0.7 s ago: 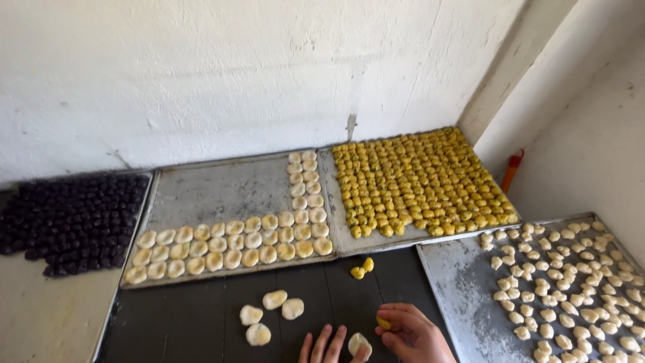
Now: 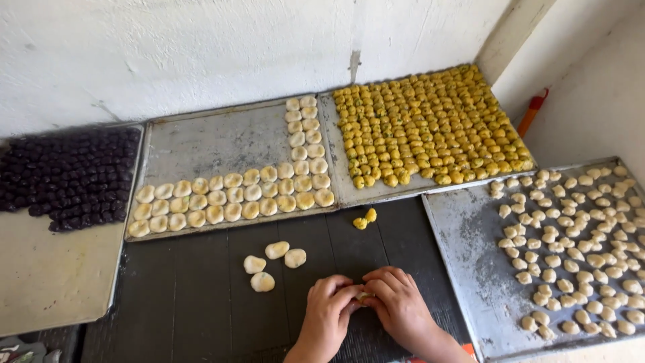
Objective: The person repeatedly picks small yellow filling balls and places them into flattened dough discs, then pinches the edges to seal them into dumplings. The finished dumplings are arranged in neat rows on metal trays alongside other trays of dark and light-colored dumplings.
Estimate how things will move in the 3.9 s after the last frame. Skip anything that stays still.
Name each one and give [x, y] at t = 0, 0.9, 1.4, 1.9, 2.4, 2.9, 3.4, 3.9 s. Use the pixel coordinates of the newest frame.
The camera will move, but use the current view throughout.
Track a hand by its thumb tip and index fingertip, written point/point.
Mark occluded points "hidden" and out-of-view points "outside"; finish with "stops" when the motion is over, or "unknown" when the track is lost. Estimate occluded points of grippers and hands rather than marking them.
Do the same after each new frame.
pale dough wrapper: [363, 296] [356, 298] [352, 299] [352, 302] [359, 303] [285, 280] [213, 260] [213, 260]
pale dough piece: hidden hidden hidden hidden hidden [505, 210] [436, 248] [355, 293]
left hand: [356, 302]/[359, 290] [345, 299]/[346, 292] [353, 303]/[347, 291] [355, 314]/[338, 298] [346, 301]/[346, 285] [282, 290]/[284, 275] [334, 294]/[341, 280] [362, 324]/[350, 282]
right hand: [367, 298]/[364, 292] [355, 300]/[348, 283] [360, 298]/[357, 285] [347, 301]/[350, 278] [367, 280]/[362, 269] [509, 213]/[509, 201] [379, 279]/[364, 269] [357, 318]/[354, 283]

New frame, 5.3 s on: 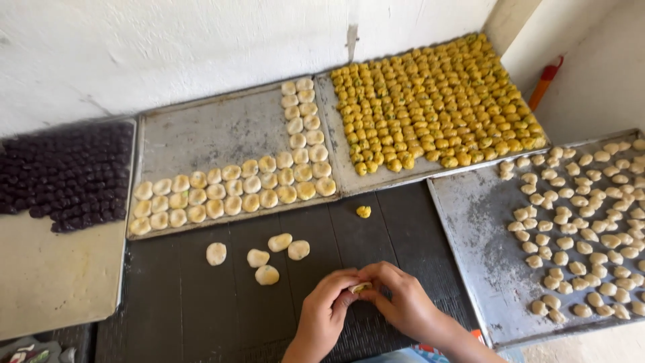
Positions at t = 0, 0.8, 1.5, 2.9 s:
pale dough piece: [360, 288] [359, 277] [360, 274] [366, 289]
left hand: [354, 290]/[360, 279] [359, 286]/[357, 279] [361, 283]/[360, 262] [355, 289]/[353, 288]
right hand: [364, 289]/[360, 278] [367, 287]/[358, 271] [366, 275]/[366, 269] [471, 263]/[454, 236]

